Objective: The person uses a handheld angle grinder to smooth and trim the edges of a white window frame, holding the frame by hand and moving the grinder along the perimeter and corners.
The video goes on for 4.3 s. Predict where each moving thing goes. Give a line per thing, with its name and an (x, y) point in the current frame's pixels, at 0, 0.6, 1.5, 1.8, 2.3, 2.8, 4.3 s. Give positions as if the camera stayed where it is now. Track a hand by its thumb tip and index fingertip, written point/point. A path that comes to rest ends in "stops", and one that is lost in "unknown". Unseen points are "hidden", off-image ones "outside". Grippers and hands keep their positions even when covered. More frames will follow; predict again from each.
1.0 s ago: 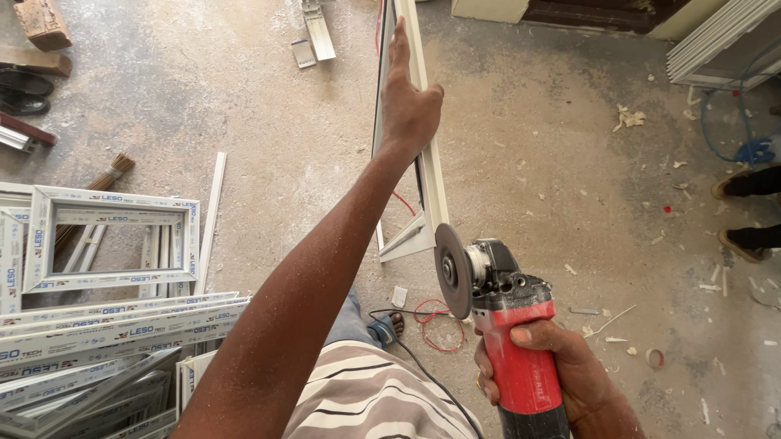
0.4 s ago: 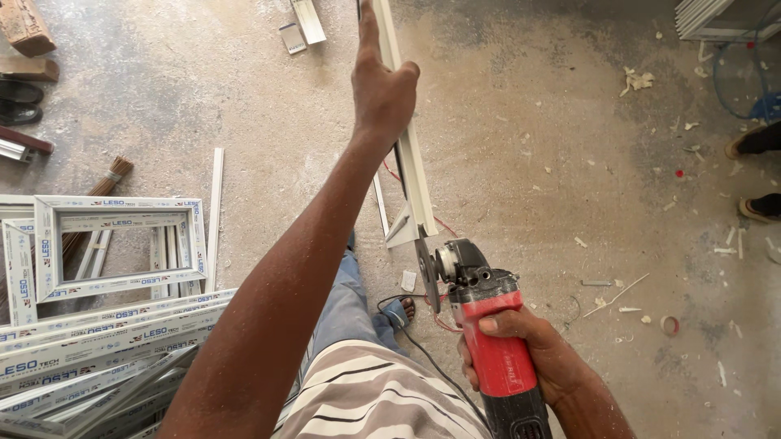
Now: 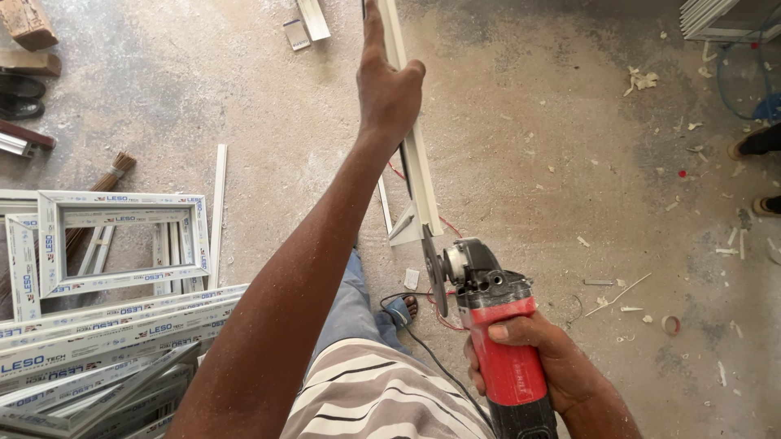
red and black angle grinder: (503, 335) (508, 338) (513, 330) (508, 328) (508, 330) (507, 333) (513, 305)
left hand: (412, 70)/outside (416, 72)/(372, 7) (423, 65)/(379, 6) (425, 66)/outside (425, 71)/outside (420, 74)/(375, 3) (423, 84)/(376, 8)
right hand: (499, 329)/(474, 323) (508, 331)/(481, 320) (513, 324)/(482, 321) (507, 326)/(477, 321) (506, 325)/(477, 321) (508, 328)/(477, 325) (516, 298)/(479, 292)

